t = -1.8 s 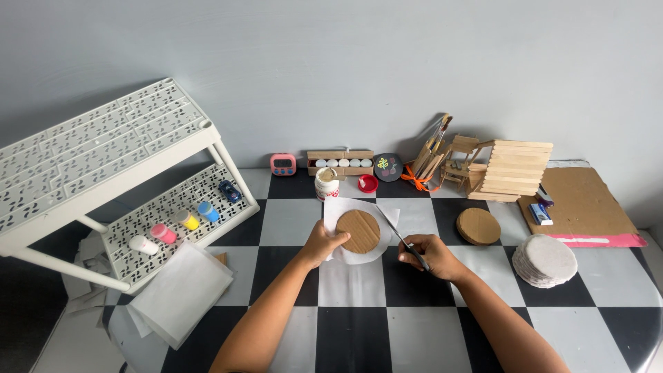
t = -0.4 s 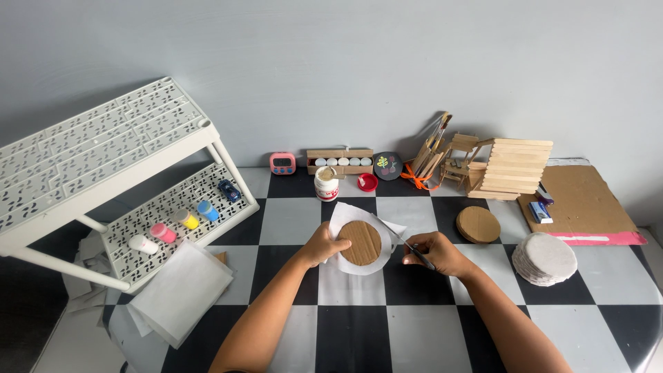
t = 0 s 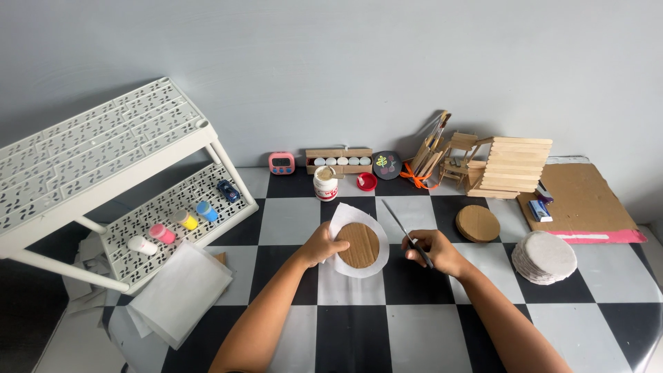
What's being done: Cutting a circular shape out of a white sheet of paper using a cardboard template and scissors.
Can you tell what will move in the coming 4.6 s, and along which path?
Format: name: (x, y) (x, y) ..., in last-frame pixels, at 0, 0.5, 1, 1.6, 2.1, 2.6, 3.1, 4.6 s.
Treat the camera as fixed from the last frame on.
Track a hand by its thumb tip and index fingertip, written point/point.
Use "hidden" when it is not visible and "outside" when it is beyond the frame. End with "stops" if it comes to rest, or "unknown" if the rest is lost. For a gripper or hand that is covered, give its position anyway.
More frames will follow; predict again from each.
cardboard circle on white paper: (357, 245) (379, 249) (369, 225) (351, 214) (364, 226) (360, 224) (358, 228) (362, 244)
black-handled scissors: (409, 236) (408, 234) (418, 225) (397, 241) (403, 237) (402, 237) (403, 237) (405, 242)
left hand: (350, 248)/(357, 227) (363, 225)/(378, 224) (371, 232)/(359, 220) (354, 218)/(340, 212) (367, 230)/(353, 222) (365, 228)/(352, 219) (358, 232)/(349, 224) (356, 247)/(359, 237)
right hand: (402, 255)/(402, 250) (389, 250)/(392, 237) (394, 241)/(398, 231) (394, 254)/(391, 265) (396, 248)/(393, 255) (391, 252)/(392, 254) (396, 255)/(399, 255) (401, 263)/(401, 256)

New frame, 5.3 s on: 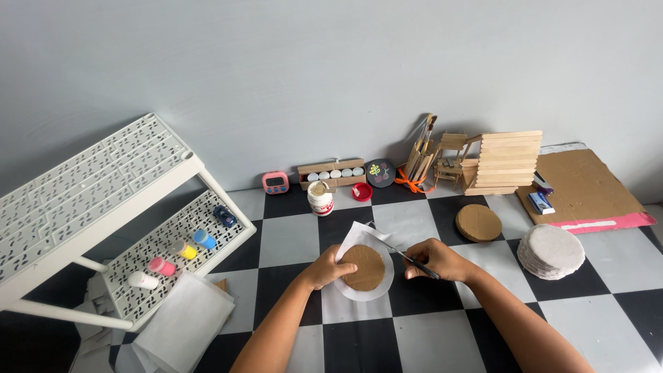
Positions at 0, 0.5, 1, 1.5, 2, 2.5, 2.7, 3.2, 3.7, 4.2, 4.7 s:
cardboard circle on white paper: (363, 266) (360, 256) (354, 248) (356, 252) (356, 255) (357, 258) (356, 257) (357, 262) (356, 263) (353, 262) (335, 244)
black-handled scissors: (404, 255) (402, 249) (403, 248) (402, 250) (402, 249) (402, 251) (402, 251) (402, 252) (403, 253) (403, 251) (416, 236)
left hand: (354, 270)/(363, 256) (353, 258)/(357, 235) (354, 246)/(350, 232) (358, 250)/(354, 238) (356, 253)/(354, 241) (358, 256)/(355, 244) (357, 255)/(354, 243) (357, 261)/(356, 247) (357, 261)/(355, 242) (356, 259)/(353, 239) (333, 242)/(326, 228)
right hand: (403, 277)/(400, 265) (402, 273)/(404, 265) (403, 272)/(406, 265) (400, 273)/(404, 267) (400, 274)/(405, 268) (399, 274)/(404, 267) (400, 273)/(405, 267) (400, 275)/(406, 267) (403, 276)/(406, 267) (403, 272)/(405, 262) (416, 251)/(421, 230)

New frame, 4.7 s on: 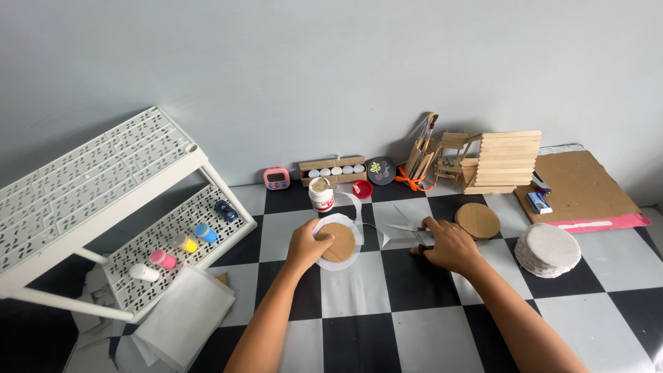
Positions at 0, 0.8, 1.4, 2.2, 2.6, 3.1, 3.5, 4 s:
cardboard circle on white paper: (336, 242) (314, 244) (314, 244) (333, 259) stops
black-handled scissors: (416, 235) (425, 223) (418, 222) stops
white paper offcuts: (363, 222) (363, 222) (341, 232) (395, 272) (470, 255) (396, 220) (369, 217) (472, 259)
left hand: (334, 240)/(327, 227) (310, 240)/(305, 219) (311, 239)/(313, 231) (411, 309)/(407, 274) (468, 294)/(472, 261) (396, 259)/(393, 235) (371, 248)/(369, 225) (480, 312)/(480, 268)
right hand: (416, 251)/(422, 229) (409, 246)/(419, 208) (355, 249)/(344, 232) (414, 326)/(404, 283) (460, 314)/(466, 270) (391, 290)/(391, 245) (370, 271)/(368, 233) (469, 325)/(475, 276)

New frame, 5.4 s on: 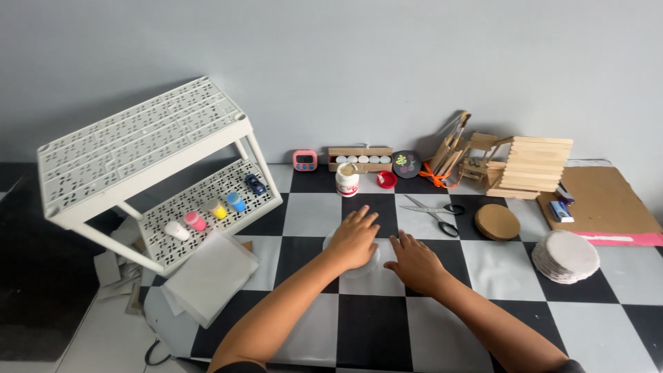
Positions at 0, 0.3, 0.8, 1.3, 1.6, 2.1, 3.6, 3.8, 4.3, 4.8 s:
cardboard circle on white paper: (354, 254) (342, 251) (355, 233) (375, 206) (371, 196) (362, 193) (355, 192) (355, 192) (360, 193) (361, 194)
black-handled scissors: (434, 212) (434, 212) (434, 212) (434, 212) (436, 210) (437, 230) (401, 237) (399, 239) (393, 244) (393, 243)
left hand: (376, 247)/(377, 228) (337, 255)/(330, 230) (356, 242)/(343, 213) (370, 209)/(366, 210) (376, 194)/(367, 202) (364, 192)/(357, 194) (356, 198)/(343, 185) (356, 198)/(343, 185) (363, 199)/(341, 188) (364, 200)/(340, 191)
right hand: (384, 262)/(392, 239) (357, 255)/(364, 234) (370, 237)/(379, 209) (418, 208)/(417, 196) (443, 220)/(444, 204) (439, 245)/(443, 233) (402, 248)/(392, 245) (399, 251)/(391, 248) (391, 257)/(387, 255) (391, 256)/(388, 255)

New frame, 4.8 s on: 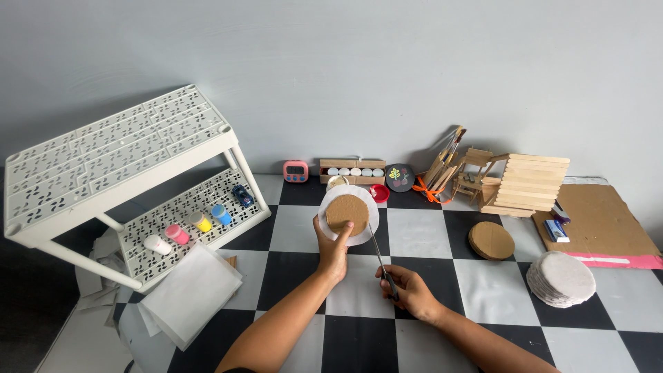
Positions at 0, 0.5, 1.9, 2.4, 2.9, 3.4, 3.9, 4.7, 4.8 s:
black-handled scissors: (382, 266) (383, 267) (387, 262) (387, 261) (395, 261) stops
right hand: (380, 280)/(377, 279) (380, 280)/(379, 280) (388, 274)/(384, 277) (389, 275)/(385, 277) (394, 272)/(392, 277) (393, 272)/(388, 273) (394, 272)/(390, 276) stops

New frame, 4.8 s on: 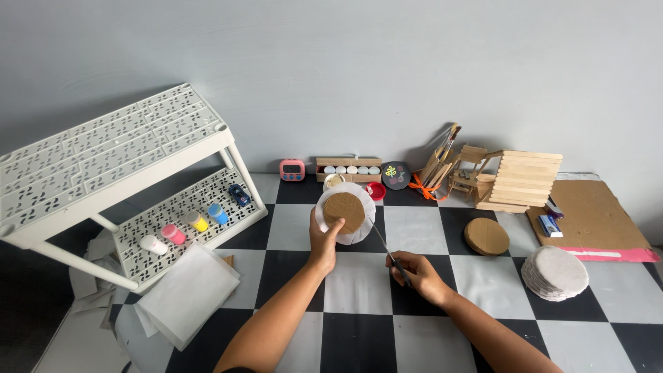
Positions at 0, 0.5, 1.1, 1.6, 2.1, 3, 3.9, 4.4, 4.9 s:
cardboard circle on white paper: (344, 213) (346, 213) (343, 211) (342, 210) (344, 211) (344, 212) (381, 248) (384, 242) (341, 205)
black-handled scissors: (391, 255) (391, 254) (392, 254) (392, 254) (392, 256) (389, 254) (422, 238) (416, 231) (391, 246)
left hand: (343, 218)/(329, 203) (350, 217)/(330, 200) (346, 215)/(328, 200) (340, 212)/(329, 204) (344, 212)/(332, 205) (344, 213)/(331, 204) (379, 252)/(375, 227) (385, 245)/(383, 236) (339, 208)/(331, 203)
right hand: (392, 269)/(388, 271) (390, 267)/(385, 265) (390, 265)/(388, 269) (390, 266)/(387, 269) (390, 267)/(385, 266) (390, 268)/(385, 266) (393, 256)/(401, 239) (397, 251)/(403, 239) (387, 263)/(387, 257)

